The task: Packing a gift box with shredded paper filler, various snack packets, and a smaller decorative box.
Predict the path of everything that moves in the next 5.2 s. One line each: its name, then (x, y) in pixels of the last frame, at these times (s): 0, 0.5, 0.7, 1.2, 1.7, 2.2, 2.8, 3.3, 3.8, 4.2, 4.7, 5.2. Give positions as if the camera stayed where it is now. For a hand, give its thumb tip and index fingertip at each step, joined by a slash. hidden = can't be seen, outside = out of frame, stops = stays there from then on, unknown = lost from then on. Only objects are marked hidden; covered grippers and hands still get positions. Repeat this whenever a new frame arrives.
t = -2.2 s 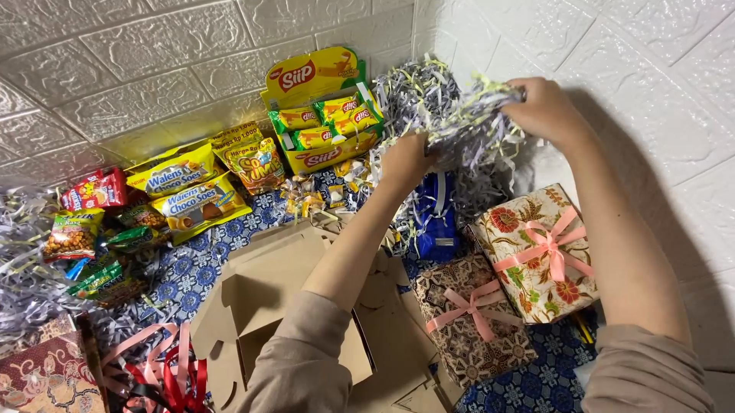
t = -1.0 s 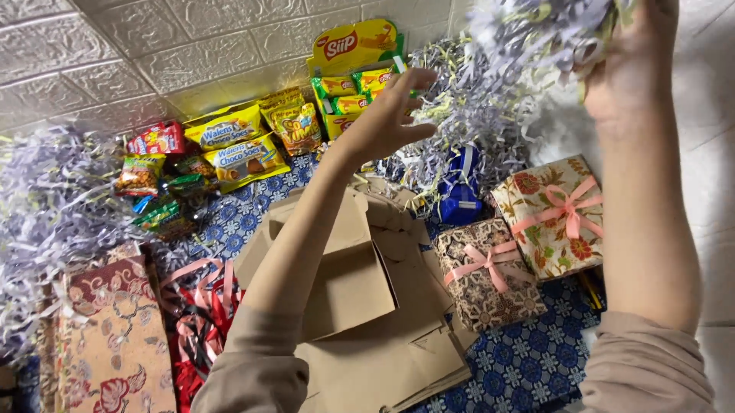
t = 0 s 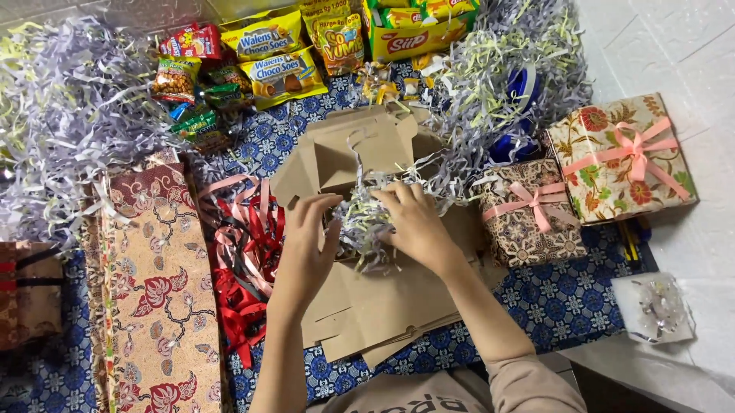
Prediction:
bunch of shredded paper filler: (370, 220) (392, 205) (385, 207) (380, 211) (383, 213) (388, 218) (376, 214) stops
small tuft of shredded paper: hidden hidden hidden (437, 182) (449, 148) (582, 21) hidden hidden hidden hidden hidden hidden
left hand: (337, 223)/(341, 199) (407, 229)/(413, 197) (423, 220)/(428, 186) (412, 202)/(422, 171) (381, 191)/(384, 175) (381, 212)/(384, 194) (325, 200)/(334, 181) (356, 241)/(358, 212) (341, 211)/(350, 194) (359, 208)/(361, 176) (379, 224)/(379, 202) (377, 242)/(377, 233)
right hand: (381, 235)/(373, 196) (464, 217)/(434, 154) (461, 195)/(427, 154) (456, 190)/(436, 164) (483, 144)/(463, 134) (613, 47)/outside (381, 245)/(372, 237) (384, 221)/(363, 219) (388, 264)/(382, 240) (383, 201)/(368, 178) (401, 221)/(377, 199) (366, 243)/(367, 227)

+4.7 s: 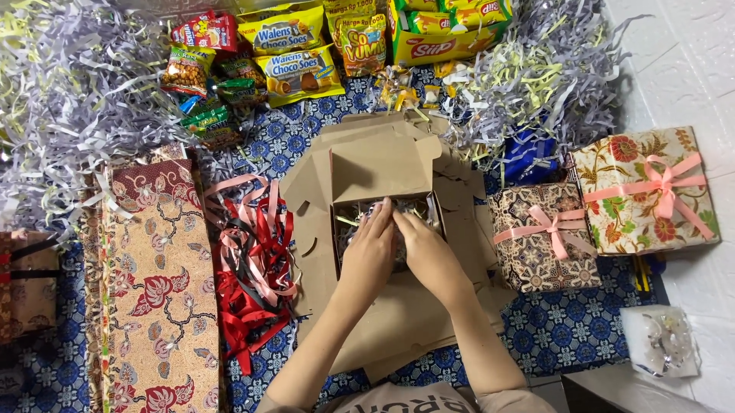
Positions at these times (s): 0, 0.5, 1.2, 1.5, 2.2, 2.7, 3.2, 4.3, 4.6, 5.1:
bunch of shredded paper filler: (390, 227) (388, 221) (394, 233) (394, 234) (386, 228) (389, 241) (376, 240) (382, 237) stops
left hand: (392, 238)/(394, 215) (387, 252)/(386, 242) (371, 225)/(386, 208) (358, 226)/(373, 212) (373, 254)/(378, 228) (360, 253)/(376, 244) (337, 225)/(319, 198) (332, 234)/(325, 204) (335, 230)/(321, 191) (312, 208)/(322, 194)
right hand: (417, 237)/(392, 212) (380, 259)/(382, 243) (372, 277)/(373, 274) (351, 297)/(359, 276) (387, 242)/(387, 247) (410, 239)/(407, 236) (389, 251)/(380, 223) (436, 238)/(434, 210) (444, 240)/(437, 207) (441, 217)/(442, 190)

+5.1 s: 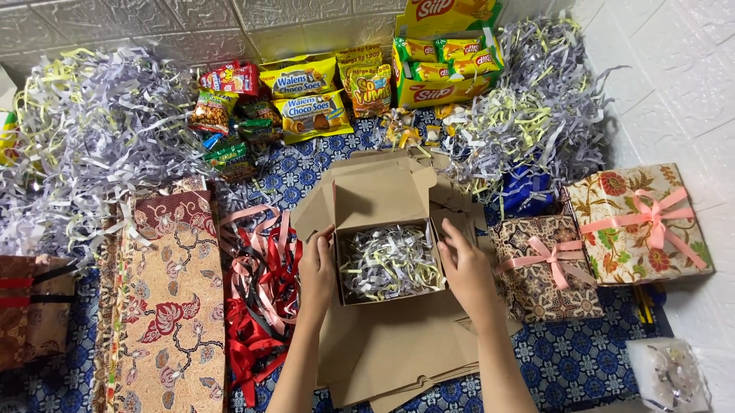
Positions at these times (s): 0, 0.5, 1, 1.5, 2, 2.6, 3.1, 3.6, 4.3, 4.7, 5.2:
yellow Walens Choco Soes packet: (314, 116) (314, 116) (307, 113) (309, 117) (302, 92) (361, 98) (439, 184) (380, 245) (381, 252) (386, 258) (388, 254)
left hand: (321, 238)/(330, 224) (320, 237)/(335, 237) (322, 238)/(337, 238) (323, 240)/(337, 237) (320, 239)/(334, 239) (320, 238)/(331, 241) (319, 238)/(331, 241) (316, 242)/(328, 238) (339, 255)/(332, 228) (338, 262)/(330, 227) (337, 261)/(330, 226)
right hand: (443, 247)/(444, 221) (369, 117)/(362, 104) (323, 131)/(300, 94) (320, 136)/(304, 98) (313, 114)/(308, 79) (376, 120)/(357, 80) (452, 223)/(438, 169) (395, 268)/(380, 231) (370, 275)/(354, 247) (369, 278)/(354, 252) (360, 270)/(349, 245)

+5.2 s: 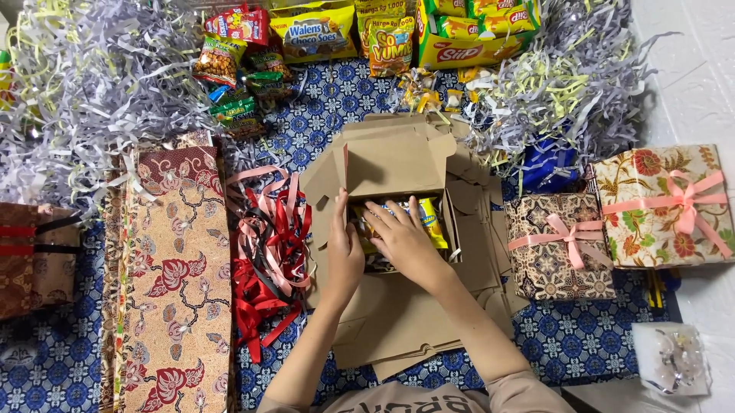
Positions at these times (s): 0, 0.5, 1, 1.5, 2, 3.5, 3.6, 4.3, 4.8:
yellow Walens Choco Soes packet: (401, 225) (401, 226) (400, 225) (402, 226) (415, 216) stops
yellow So Yumie snack packet: (389, 45) (389, 45) (389, 45) (389, 45) (389, 45) (389, 16) outside (404, 169) (384, 225)
left hand: (351, 229)/(345, 192) (352, 231)/(347, 193) (353, 230)/(348, 193) (353, 230)/(348, 193) (350, 226)/(340, 191) (335, 213)/(348, 217) (336, 213)/(348, 216) (334, 214)/(348, 219) (342, 220)/(340, 201)
right hand: (373, 240)/(363, 214) (375, 259)/(362, 243) (378, 255)/(367, 241) (376, 258)/(368, 245) (409, 203)/(397, 193) (374, 17)/outside (373, 1)/outside (380, 182)/(418, 113) (390, 210)/(385, 193)

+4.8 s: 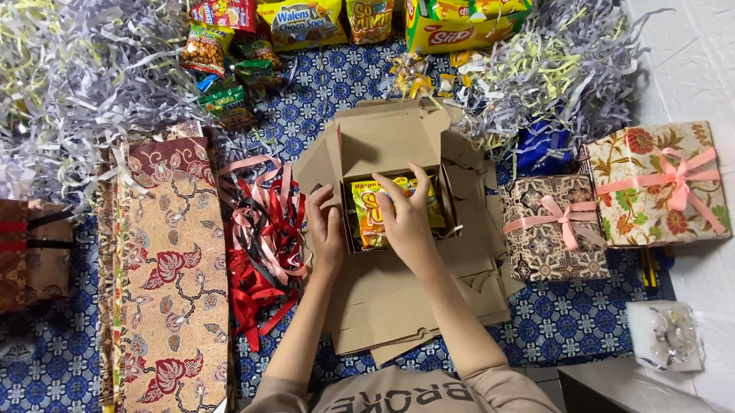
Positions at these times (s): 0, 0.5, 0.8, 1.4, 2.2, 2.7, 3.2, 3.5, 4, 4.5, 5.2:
small green snack packet: (227, 108) (227, 108) (227, 108) (227, 108) (227, 108) (227, 108) (227, 108) (227, 108) (227, 101) (298, 49) (427, 215)
left hand: (333, 206)/(331, 187) (348, 214)/(339, 182) (350, 213)/(340, 181) (351, 212)/(340, 182) (352, 212)/(341, 182) (352, 212)/(341, 182) (351, 212)/(341, 179) (347, 206)/(339, 177) (345, 207)/(337, 178) (349, 212)/(340, 182) (350, 211)/(341, 183)
right hand: (380, 194)/(375, 177) (358, 238)/(353, 208) (356, 242)/(351, 211) (366, 235)/(359, 201) (367, 237)/(363, 212) (384, 124)/(377, 108) (282, 89)/(276, 78) (251, 109)/(237, 88) (240, 111)/(237, 91) (306, 59)/(306, 15) (437, 208)/(430, 187)

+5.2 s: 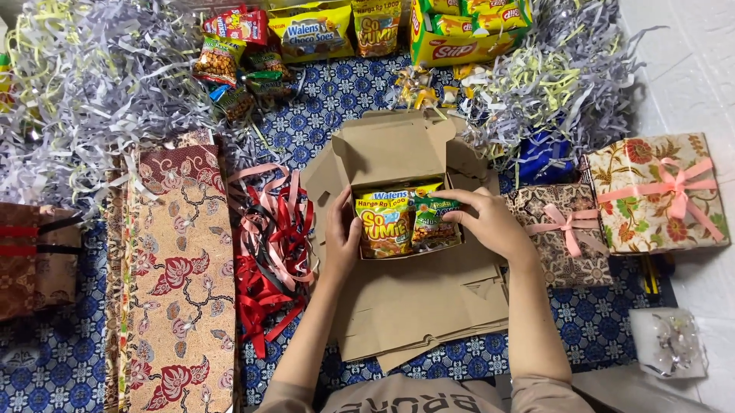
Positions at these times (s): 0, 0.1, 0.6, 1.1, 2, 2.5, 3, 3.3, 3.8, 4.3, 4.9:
yellow-green Siip snack packet: (451, 24) (451, 24) (451, 24) (451, 24) (451, 24) (451, 24) (451, 24) (449, 10) outside outside (432, 182)
left hand: (358, 218)/(349, 191) (358, 219)/(348, 191) (357, 219)/(349, 191) (357, 218)/(349, 191) (350, 216)/(344, 187) stops
right hand: (444, 215)/(437, 195) (440, 220)/(435, 201) (432, 224)/(426, 209) (425, 227)/(419, 215) (433, 212)/(448, 183) (530, 119)/(526, 103) (462, 12)/outside (445, 3)/outside (430, 2)/outside (464, 4)/outside (426, 196)/(427, 170)

